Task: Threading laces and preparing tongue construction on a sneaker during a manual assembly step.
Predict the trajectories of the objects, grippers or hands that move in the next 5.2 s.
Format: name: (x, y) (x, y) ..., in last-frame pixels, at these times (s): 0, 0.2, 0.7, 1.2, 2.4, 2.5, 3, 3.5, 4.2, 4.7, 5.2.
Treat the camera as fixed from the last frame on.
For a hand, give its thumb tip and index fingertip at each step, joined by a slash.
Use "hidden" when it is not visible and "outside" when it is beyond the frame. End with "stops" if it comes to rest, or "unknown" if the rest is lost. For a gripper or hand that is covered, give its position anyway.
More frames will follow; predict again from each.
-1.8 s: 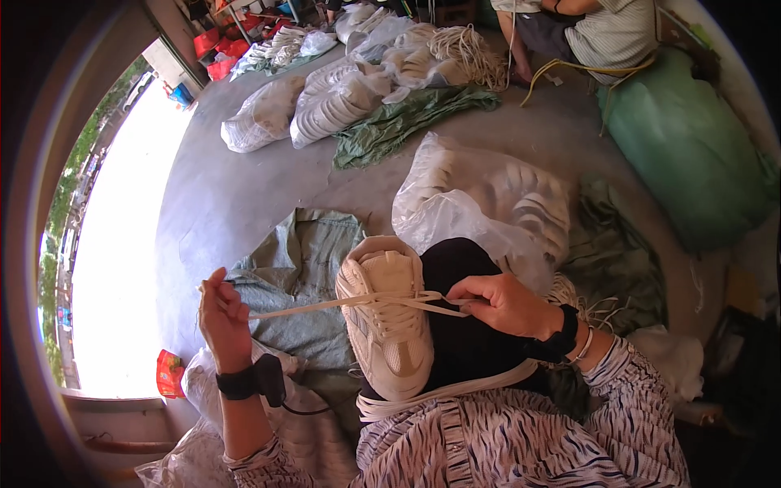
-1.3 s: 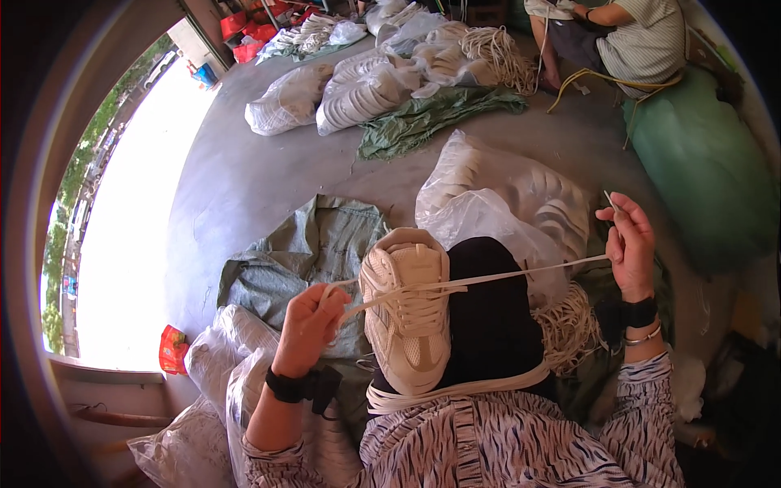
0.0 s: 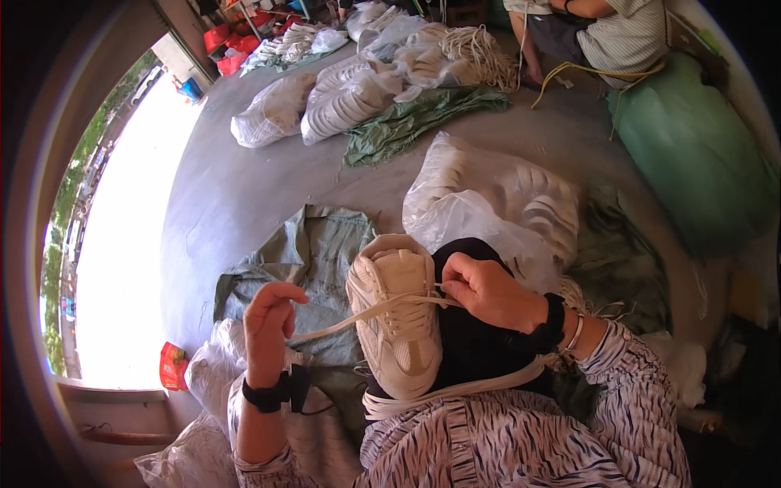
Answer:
left hand: (290, 296)/(298, 285) (350, 318)/(349, 303) (359, 326)/(375, 314) (369, 300)/(369, 296) (300, 253)/(303, 256) (291, 253)/(294, 253) (259, 256)/(264, 250) (294, 300)/(307, 313) (350, 287)/(356, 274) (371, 301)/(374, 312) (382, 285)/(374, 289)
right hand: (448, 284)/(453, 280) (454, 285)/(459, 286) (457, 253)/(455, 258) (461, 251)/(460, 253) (452, 298)/(456, 284) (452, 298)/(457, 285) (450, 299)/(453, 289) (514, 253)/(505, 264) (446, 281)/(446, 277) (443, 288)/(449, 285) (445, 277)/(439, 269)

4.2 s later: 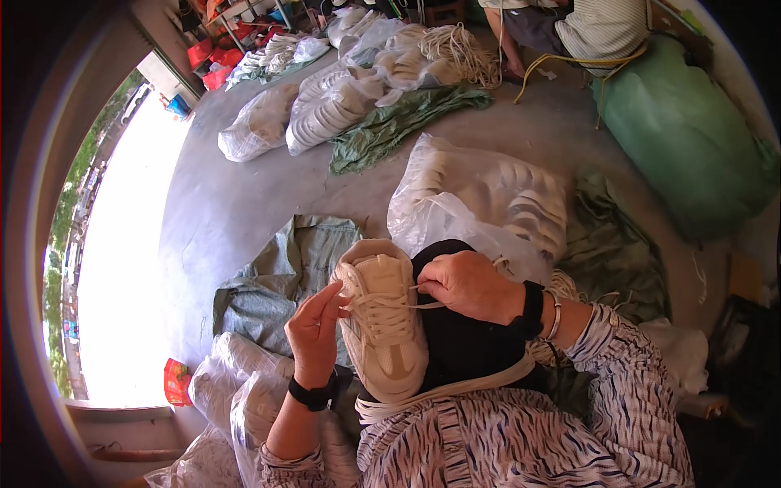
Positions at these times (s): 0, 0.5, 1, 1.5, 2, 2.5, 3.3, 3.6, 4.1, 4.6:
beige sneaker upper: (383, 321) (380, 324) (383, 321) (395, 331) (397, 332) (397, 333) (383, 338) (386, 335) (380, 324) (378, 324)
cream flat shoelace: (388, 305) (383, 311) (385, 310) (383, 327) (385, 323) (378, 331) (378, 297) (407, 320) (385, 333) (381, 296)
left hand: (331, 298)/(336, 285) (352, 310)/(356, 321) (361, 295)/(355, 299) (374, 302)/(378, 286) (391, 280)/(392, 269) (358, 263)/(367, 252) (388, 332)/(409, 296) (410, 312)/(421, 273) (389, 336)/(407, 320) (263, 284)/(276, 276)
right hand: (424, 286)/(424, 282) (423, 293)/(429, 289) (423, 282)/(416, 274) (431, 295)/(428, 287) (409, 284)/(406, 278) (384, 297)/(386, 282) (444, 285)/(442, 301) (443, 288)/(445, 301) (429, 310)/(425, 312) (475, 216)/(468, 222)

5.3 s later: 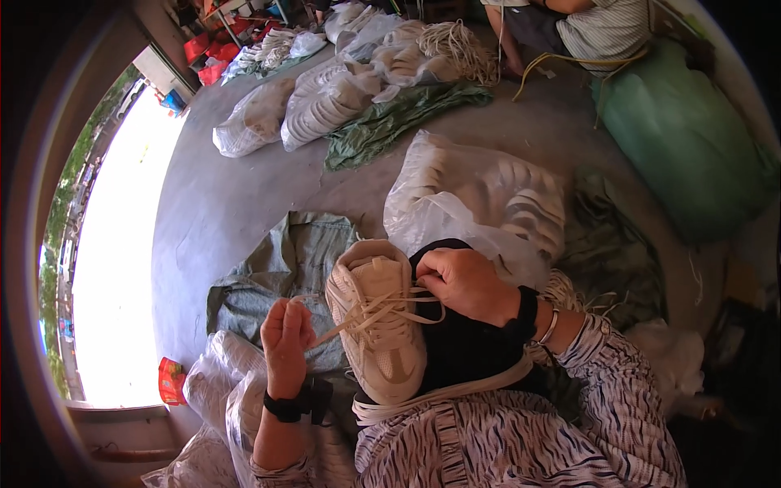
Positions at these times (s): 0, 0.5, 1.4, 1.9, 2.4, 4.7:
beige sneaker upper: (378, 322) (378, 322) (384, 324) (375, 321) (381, 323) (250, 331)
cream flat shoelace: (383, 307) (366, 307) (386, 307) (377, 300) (383, 306) (200, 315)
left hand: (295, 306)/(305, 318) (192, 298)/(204, 304) (339, 292)/(338, 268) (329, 297)/(335, 287) (354, 304)/(349, 307) (243, 306)/(265, 280)
right hand: (424, 277)/(421, 272) (412, 282)/(406, 274) (427, 280)/(428, 273) (388, 182)/(390, 182) (419, 306)/(425, 294) (359, 284)/(360, 270)

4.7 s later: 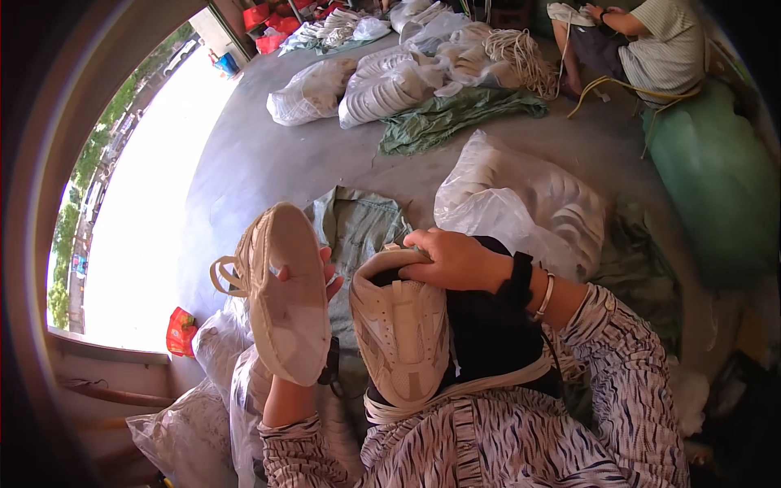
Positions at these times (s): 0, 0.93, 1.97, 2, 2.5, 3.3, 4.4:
beige sneaker upper: (400, 327) (418, 305) (424, 325) (426, 324) (422, 303) (408, 292) (408, 292)
cream flat shoelace: hidden hidden hidden hidden hidden (466, 348) (489, 347)
left hand: (283, 269)/(309, 247) (356, 251)/(365, 247) (439, 290)/(404, 238) (442, 290)/(407, 238) (442, 281)/(406, 227) (448, 337)/(460, 310) (437, 361)/(437, 362)
right hand: (406, 266)/(406, 254) (437, 240)/(428, 229) (467, 278)/(455, 242) (468, 279)/(454, 244) (480, 327)/(472, 296) (498, 354)/(497, 345) (536, 313)/(535, 294)

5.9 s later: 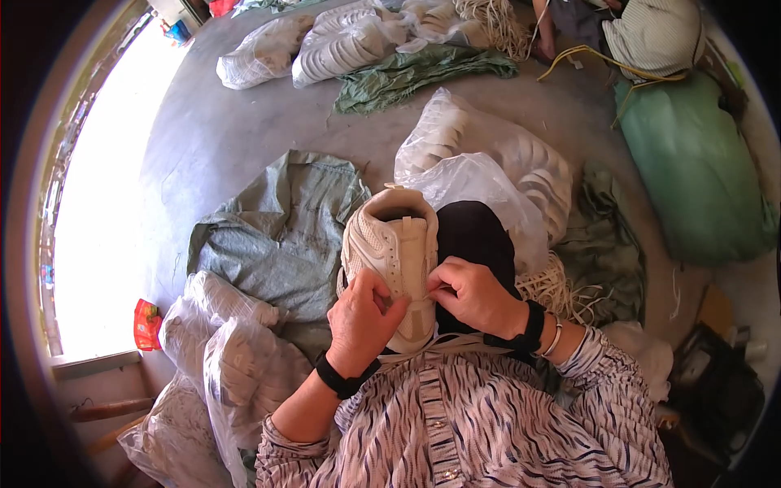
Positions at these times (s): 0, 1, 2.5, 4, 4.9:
left hand: (403, 301)/(380, 296) (401, 296)/(380, 292) (400, 309)/(384, 297) (364, 312)/(363, 306) (171, 309)/(183, 301)
right hand: (435, 294)/(432, 286) (433, 296)/(434, 290) (432, 295)/(439, 289) (445, 312)/(441, 306) (619, 245)/(607, 253)

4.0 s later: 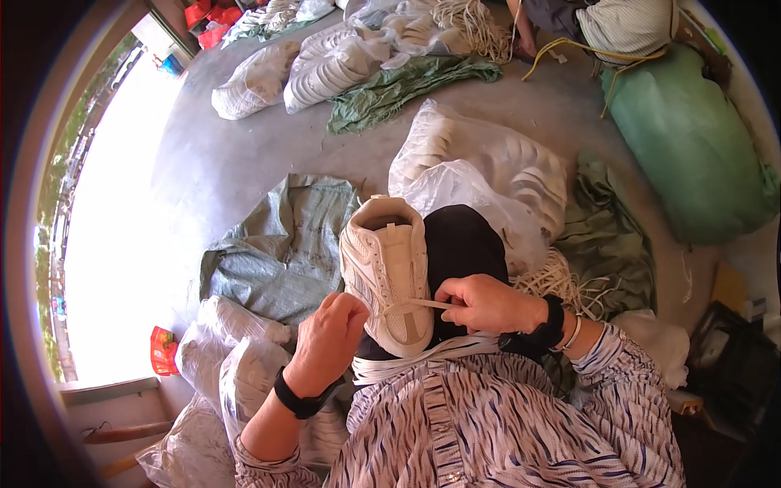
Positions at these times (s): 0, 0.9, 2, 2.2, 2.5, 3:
left hand: (364, 319)/(362, 313) (182, 325)/(193, 317) (108, 425)/(116, 436) (132, 442)/(130, 455) (129, 444)/(138, 446) (317, 275)/(325, 293)
right hand: (444, 314)/(440, 309) (611, 228)/(599, 237) (694, 299)/(692, 295) (689, 312)/(692, 311) (691, 317)/(686, 317) (488, 259)/(473, 243)

